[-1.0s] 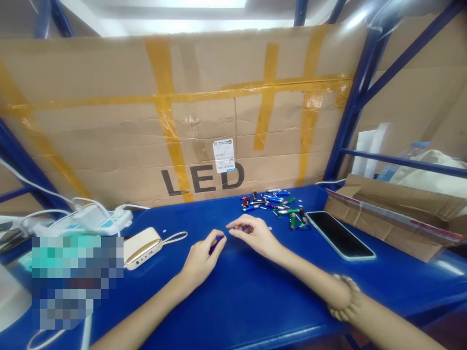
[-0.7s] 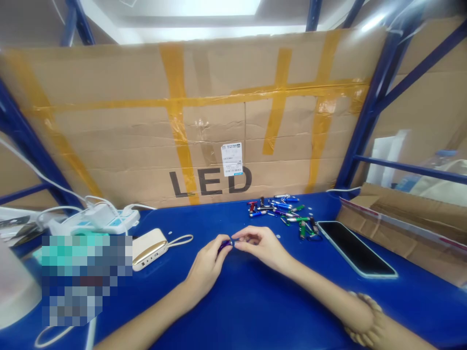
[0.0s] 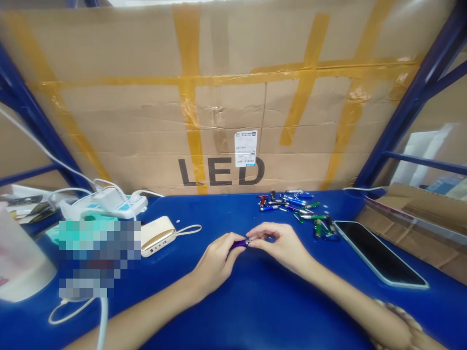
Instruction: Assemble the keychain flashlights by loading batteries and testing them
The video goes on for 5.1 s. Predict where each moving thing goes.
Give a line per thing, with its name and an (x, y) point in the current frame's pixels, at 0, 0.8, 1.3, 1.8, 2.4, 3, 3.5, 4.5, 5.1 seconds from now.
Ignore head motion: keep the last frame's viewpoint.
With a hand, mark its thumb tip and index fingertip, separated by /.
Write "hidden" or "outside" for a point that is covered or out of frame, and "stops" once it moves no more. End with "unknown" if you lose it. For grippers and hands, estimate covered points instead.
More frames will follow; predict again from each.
purple keychain flashlight: (239, 244) (245, 257) (231, 233) (228, 229) (221, 236) (227, 237) (224, 236) hidden (227, 244)
purple carabiner clip with end cap: hidden (272, 225) (271, 226) (264, 222) (245, 252) (246, 242) (249, 256) (246, 254) (251, 252)
left hand: (242, 246)/(247, 244) (246, 261)/(253, 260) (235, 233)/(239, 234) (232, 228)/(236, 235) (241, 235)/(232, 234) (245, 234)/(236, 239) (244, 235)/(233, 232) unknown
right hand: (248, 242)/(246, 237) (252, 257)/(257, 278) (272, 226)/(268, 221) (267, 220)/(265, 226) (244, 246)/(247, 261) (243, 245)/(242, 245) (243, 251)/(242, 251) (242, 257)/(237, 250) (243, 249)/(248, 260)

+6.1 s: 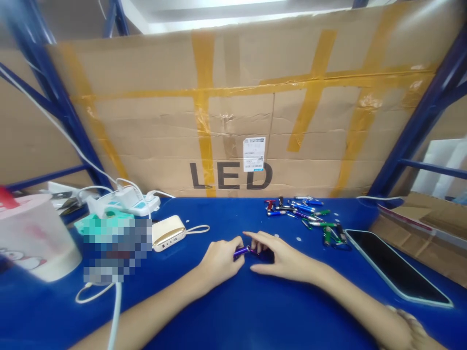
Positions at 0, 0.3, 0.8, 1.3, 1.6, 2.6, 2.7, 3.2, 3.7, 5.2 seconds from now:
purple keychain flashlight: (242, 252) (240, 254) (292, 213) hidden hidden (286, 226) (287, 227) (292, 206) (293, 206) (262, 242)
purple carabiner clip with end cap: (261, 253) (259, 255) hidden hidden hidden (278, 228) (277, 227) (275, 209) (284, 206) (265, 247)
left hand: (240, 254)/(242, 253) (242, 255)/(242, 243) (237, 246)/(239, 243) (239, 248)/(243, 246) (242, 250)/(245, 250) (244, 251)/(249, 250) (244, 250)/(249, 250) (243, 250)/(249, 250) (244, 250)/(249, 250) (248, 245)/(252, 240)
right hand: (253, 265)/(242, 236) (246, 256)/(236, 250) (293, 216)/(291, 205) (267, 207)/(262, 206) (289, 209)/(280, 207) (287, 227)/(280, 224) (285, 228)/(279, 226) (288, 209)/(284, 206) (290, 208)/(284, 195) (253, 248)/(245, 236)

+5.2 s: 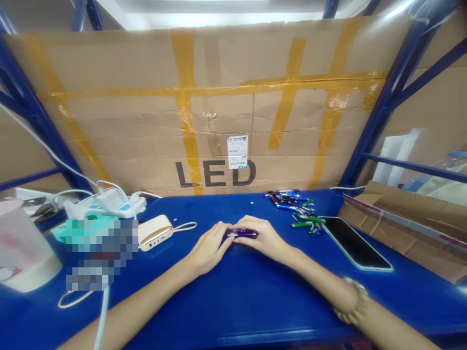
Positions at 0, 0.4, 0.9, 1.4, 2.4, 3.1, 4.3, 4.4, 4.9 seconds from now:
purple keychain flashlight: (244, 232) (236, 227) (232, 228) (232, 232) (233, 237) (231, 240) (235, 225) (232, 219) (217, 221)
purple carabiner clip with end cap: (247, 236) (232, 237) (234, 240) (238, 240) (246, 240) (248, 241) (247, 236) (247, 235) (231, 233)
left hand: (233, 236)/(236, 231) (236, 241)/(233, 245) (228, 229)/(228, 237) (208, 213)/(214, 219) (213, 216)/(220, 224) (214, 217)/(220, 224) (216, 219)/(220, 225) (221, 223)/(223, 225) (220, 231)/(223, 223)
right hand: (236, 238)/(229, 228) (234, 226)/(226, 221) (232, 233)/(223, 233) (235, 235)/(224, 225) (232, 240)/(222, 237) (234, 241)/(221, 233) (243, 232)/(235, 234) (240, 238)/(228, 230) (269, 217)/(261, 214)

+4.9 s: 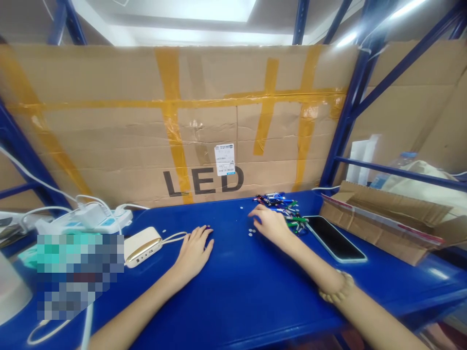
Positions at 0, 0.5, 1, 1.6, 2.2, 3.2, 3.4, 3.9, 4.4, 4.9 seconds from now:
purple carabiner clip with end cap: (220, 241) (203, 242) (185, 242) stops
green keychain flashlight: (293, 225) (263, 227) (234, 242) (238, 228) (231, 232) (223, 237) stops
left hand: (212, 238)/(214, 231) (209, 236)/(216, 235) (219, 239)/(221, 243) (218, 241)/(222, 244) (218, 241)/(222, 243) (221, 239)/(222, 241) (222, 240)/(222, 241) (222, 241)/(222, 242) (206, 226)/(216, 225) (202, 224)/(212, 227)
right hand: (258, 221)/(251, 218) (271, 229)/(260, 225) (234, 244)/(226, 240) (247, 232)/(237, 221) (241, 236)/(235, 231) (232, 237)/(229, 233) (230, 241)/(226, 236) (227, 241)/(219, 239) (227, 241)/(220, 241) (227, 241)/(223, 241)

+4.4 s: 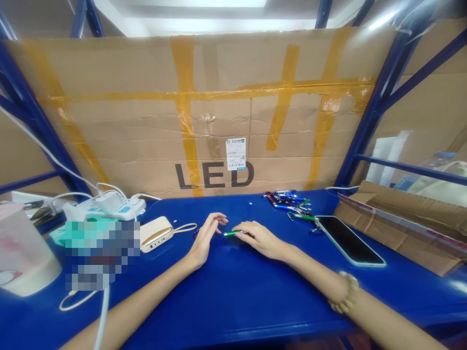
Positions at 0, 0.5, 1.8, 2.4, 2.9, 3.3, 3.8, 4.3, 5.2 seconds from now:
left hand: (216, 218)/(225, 218) (212, 216)/(221, 219) (215, 216)/(223, 221) (217, 218)/(223, 221) (217, 218)/(223, 221) (217, 218)/(223, 221) (217, 218)/(224, 221) (222, 222)/(227, 226) (234, 238)/(230, 237)

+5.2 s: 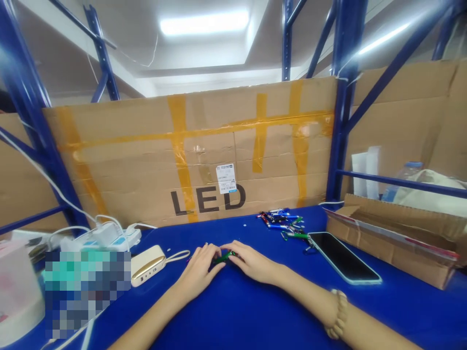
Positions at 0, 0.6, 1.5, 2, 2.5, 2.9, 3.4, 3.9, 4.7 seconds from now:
green keychain flashlight: (223, 258) (209, 249) (197, 263) (197, 263) (197, 263) (197, 263) (197, 263) hidden hidden
green keychain flashlight: (300, 235) (279, 239) (246, 244) (243, 240) (234, 238) (235, 242) (229, 236) (225, 246) (227, 244)
left hand: (224, 262)/(221, 262) (205, 256)/(208, 253) (232, 236)/(234, 235) (234, 246)/(235, 244) (226, 236)/(227, 243) (226, 237)/(228, 242) (224, 240)/(227, 240) (202, 232)/(217, 233) (200, 232)/(216, 231)
right hand: (230, 257)/(217, 250) (291, 229)/(283, 228) (243, 249)/(240, 243) (240, 242)/(235, 237) (231, 239)/(226, 234) (230, 242)/(223, 236) (234, 237)/(226, 235) (230, 244)/(226, 247) (231, 244)/(226, 249)

